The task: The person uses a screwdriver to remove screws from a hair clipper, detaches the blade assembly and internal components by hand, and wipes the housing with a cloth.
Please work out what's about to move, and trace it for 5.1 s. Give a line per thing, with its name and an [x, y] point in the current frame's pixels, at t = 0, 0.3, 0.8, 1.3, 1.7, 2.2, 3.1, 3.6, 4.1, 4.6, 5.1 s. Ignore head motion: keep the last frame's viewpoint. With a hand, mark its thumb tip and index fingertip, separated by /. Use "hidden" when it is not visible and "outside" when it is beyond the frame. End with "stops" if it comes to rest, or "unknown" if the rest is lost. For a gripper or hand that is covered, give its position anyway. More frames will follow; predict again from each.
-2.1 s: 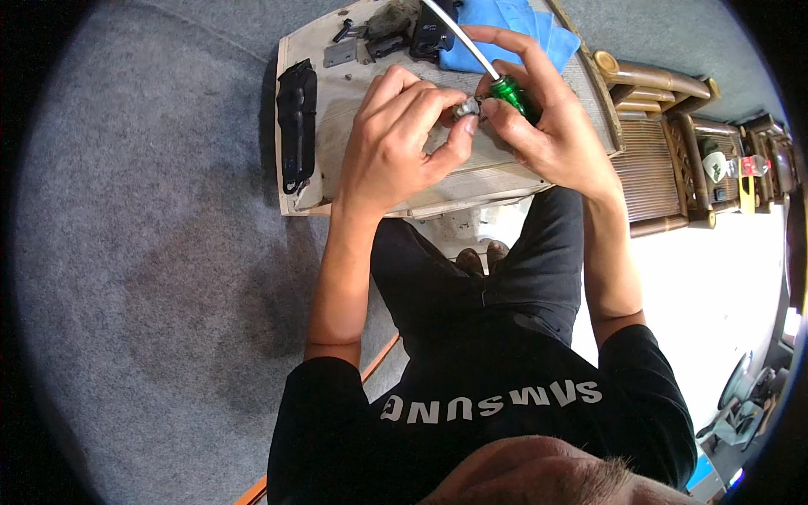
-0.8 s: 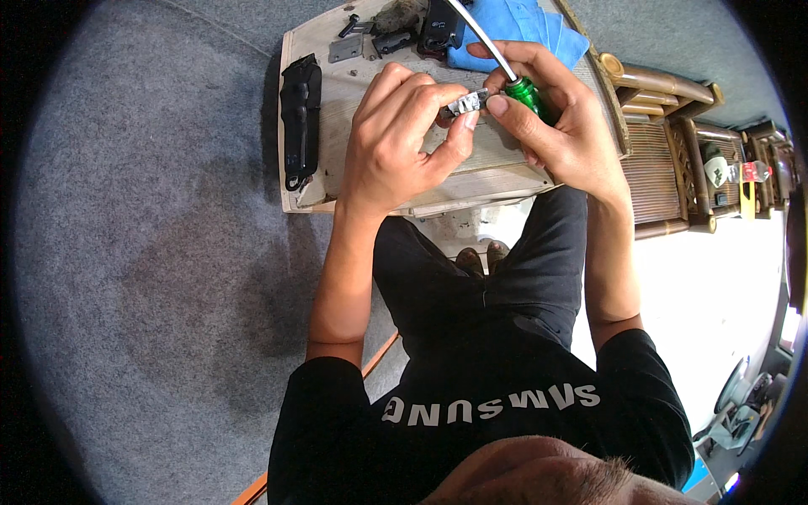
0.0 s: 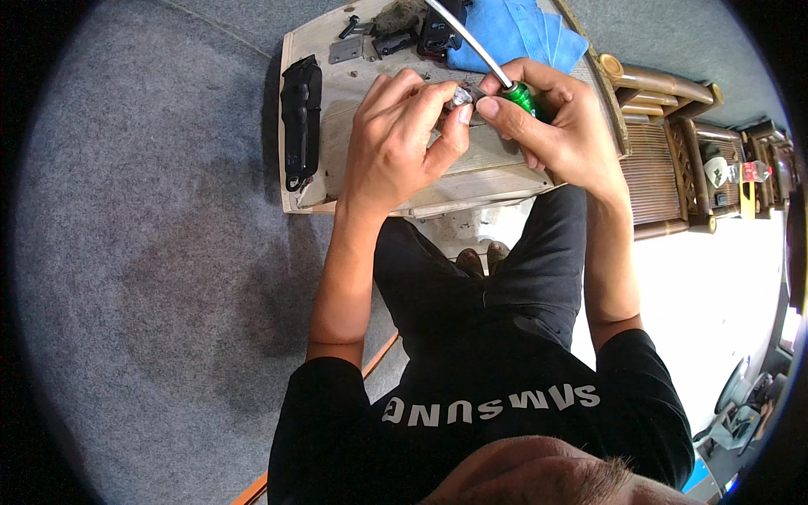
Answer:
green-handled screwdriver: [506, 82] [496, 89] [495, 95] [490, 88] [499, 83] [522, 59] [580, 47] [563, 12] [550, 6] [549, 8] outside
small white plastic clipper part: [461, 97] [461, 100] [459, 106] [460, 102] [464, 102] [449, 85] [422, 58] [408, 47] hidden hidden hidden
small metal cutter blade: [473, 92] [476, 98] [473, 103] [471, 98] [478, 91] [487, 75] [511, 75] stops
blue cloth: [518, 34] [518, 34] [518, 34] [518, 34] [518, 34] [518, 34] [518, 34] [511, 35] [519, 35] [525, 36] [544, 8]
left hand: [460, 111]/[455, 95] [463, 112]/[458, 95] [460, 118]/[455, 103] [458, 118]/[452, 104] [470, 114]/[459, 104] [404, 79]/[404, 94] [425, 71]/[417, 56] [419, 54]/[409, 44] outside outside outside
right hand: [487, 115]/[484, 97] [483, 123]/[487, 109] [485, 127]/[489, 109] [480, 119]/[484, 107] [486, 112]/[488, 104] [499, 85]/[499, 85] [540, 50]/[553, 64] [519, 25]/[560, 23] [513, 34]/[550, 18] [517, 27]/outside outside

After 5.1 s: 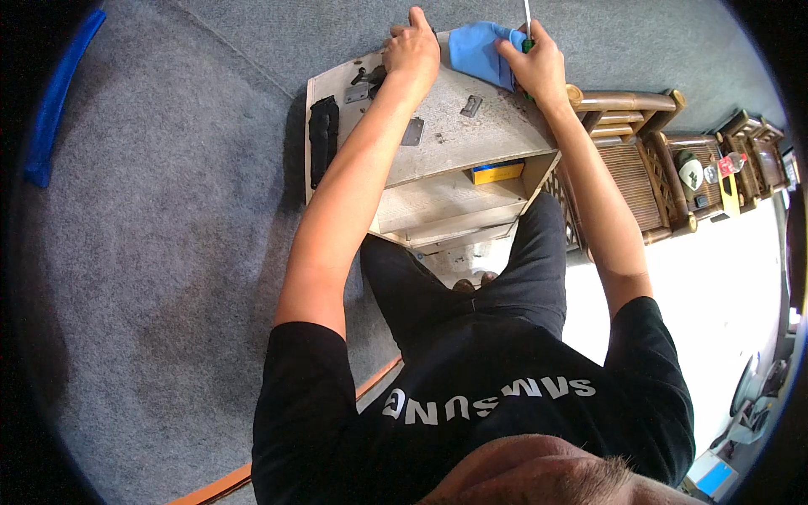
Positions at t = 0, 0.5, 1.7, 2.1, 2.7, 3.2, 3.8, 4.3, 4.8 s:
green-handled screwdriver: [528, 37] [529, 32] [460, 51] [460, 43] [459, 78] [443, 107] [445, 111] stops
small white plastic clipper part: hidden hidden hidden hidden [389, 93] [383, 98] [401, 105] stops
black hair clipper with open head: hidden hidden [428, 62] [423, 53] [398, 102] [403, 132] stops
left hand: [420, 40]/[411, 22] [421, 41]/[408, 20] [399, 36]/[398, 40] [389, 30]/[393, 33] [385, 99]/[385, 90] [375, 102]/[377, 90] [391, 109]/[394, 103] stops
right hand: [501, 44]/[520, 39] [498, 30]/[521, 31] [422, 54]/[452, 44] [425, 40]/[438, 45] [428, 96]/[432, 93] [418, 143]/[420, 125] [422, 153]/[425, 130] stops

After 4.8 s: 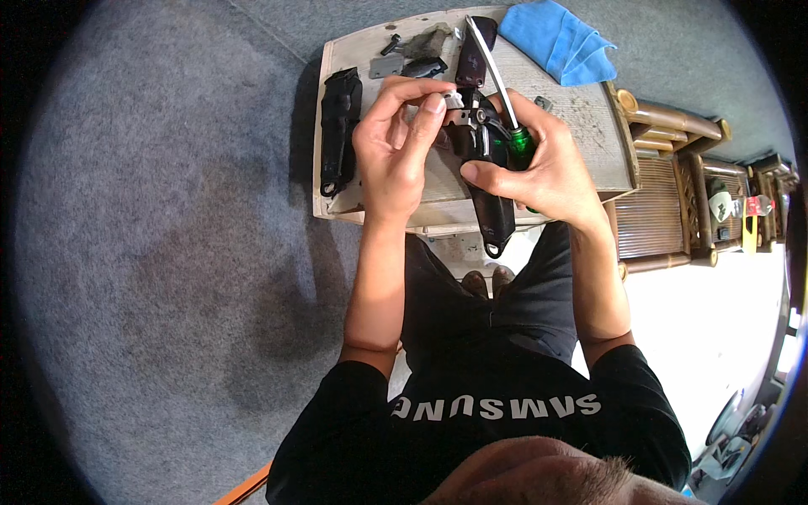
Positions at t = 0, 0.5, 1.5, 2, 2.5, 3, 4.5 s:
small white plastic clipper part: [453, 100] [449, 100] [450, 110] stops
left hand: [442, 102]/[451, 92] [449, 108]/[445, 95] [439, 115]/[437, 102] [436, 114]/[438, 104] [439, 115]/[441, 105] [436, 117]/[439, 108] [438, 120]/[432, 112]

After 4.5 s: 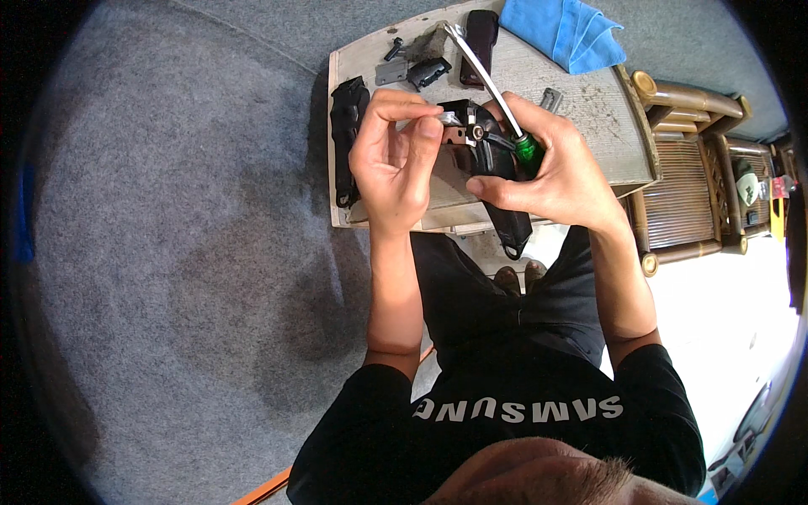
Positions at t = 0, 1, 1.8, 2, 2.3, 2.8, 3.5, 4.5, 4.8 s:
green-handled screwdriver: [518, 131] [523, 128] [551, 93] [538, 103] [540, 104] [549, 105] [553, 109] [554, 117] [558, 119]
small white plastic clipper part: [449, 119] [453, 111] [429, 85] [471, 104] [476, 110] [482, 111] [485, 106] [495, 120] [498, 131]
black hair clipper with open head: [494, 173] [491, 173] [449, 161] [466, 176] [471, 179] stops
left hand: [440, 124]/[434, 116] [429, 112]/[482, 95] [393, 84]/[461, 106] [446, 94]/[489, 124] [460, 110]/[485, 120] [482, 143]/[486, 121] [491, 141]/[486, 105] [513, 173]/[478, 115] [516, 181]/[475, 123]
right hand: [485, 186]/[483, 139] [485, 185]/[486, 121] [499, 96]/[498, 82] [482, 116]/[482, 91] [489, 120]/[488, 107] [500, 118]/[498, 106] [503, 118]/[505, 104] [512, 134]/[521, 112] [511, 133]/[519, 117]

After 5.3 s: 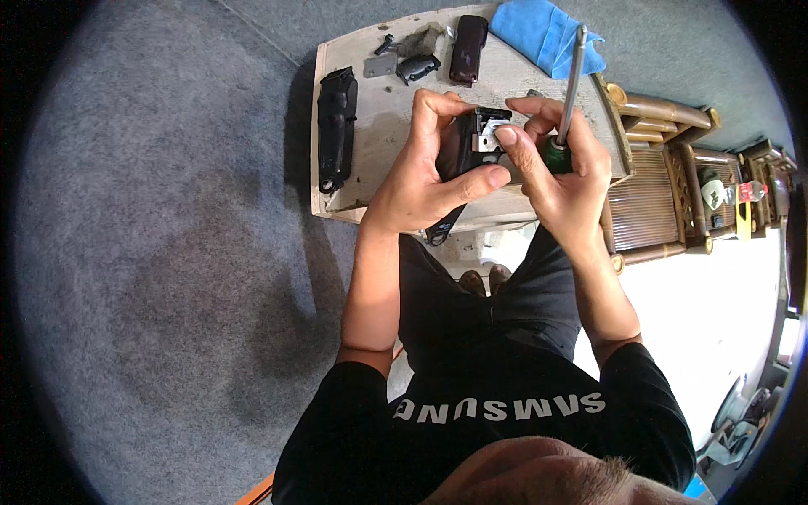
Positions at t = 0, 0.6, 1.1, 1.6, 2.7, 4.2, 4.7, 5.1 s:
green-handled screwdriver: [562, 135] [560, 193] [577, 195] [577, 205] [585, 231] [598, 227] [605, 226] [598, 208]
small white plastic clipper part: [494, 126] [499, 174] [526, 194] [519, 194] [518, 200] [526, 199] [525, 198] [521, 192]
black hair clipper with open head: [462, 167] [471, 188] [490, 198] [483, 196] [481, 199] [489, 200] [484, 198] [482, 196]
left hand: [503, 180]/[465, 114] [508, 201]/[461, 165] [516, 214]/[495, 170] [495, 206]/[490, 166] [496, 215]/[505, 189] [504, 212]/[515, 189] [496, 204]/[518, 189] [510, 207]/[486, 187]
right hand: [503, 136]/[516, 121] [488, 206]/[509, 165] [518, 215]/[527, 174] [523, 209]/[526, 168] [517, 216]/[528, 197] [524, 220]/[560, 191] [526, 220]/[552, 184] [526, 215]/[548, 175]

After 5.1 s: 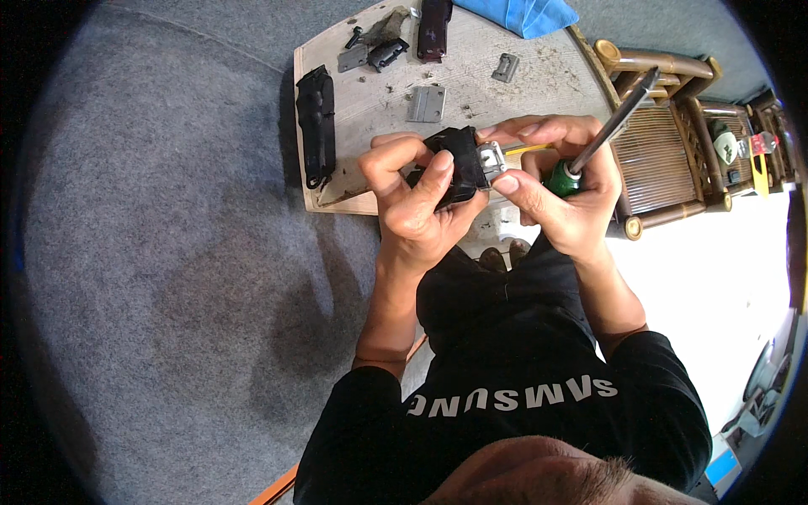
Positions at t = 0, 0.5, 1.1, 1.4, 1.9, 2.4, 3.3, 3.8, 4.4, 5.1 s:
green-handled screwdriver: [579, 163] [593, 158] [564, 152] [560, 154] [571, 156] [578, 155] [579, 159] [582, 156] [581, 155] [571, 160]
small white plastic clipper part: [491, 158] [516, 142] [490, 142] [489, 148] [500, 151] [504, 156] [502, 161] [505, 155] [508, 157] [512, 159]
black hair clipper with open head: [453, 168] [451, 166] [446, 169] [453, 170] [459, 172] [462, 175] [459, 173] [461, 173] [465, 177] [473, 179]
left hand: [492, 176]/[445, 157] [473, 174]/[440, 140] [486, 171]/[441, 136] [495, 175]/[454, 137] [500, 181]/[463, 133] [504, 187]/[468, 135] [503, 183]/[464, 132] [507, 186]/[466, 132] [498, 191]/[465, 139] [508, 196]/[469, 147]
right hand: [500, 181]/[519, 136] [516, 164]/[528, 121] [502, 154]/[503, 132] [510, 153]/[507, 131] [521, 155]/[518, 137] [525, 158]/[515, 139] [523, 166]/[514, 148] [525, 159]/[515, 145] [524, 160]/[515, 142] [518, 168]/[509, 146]

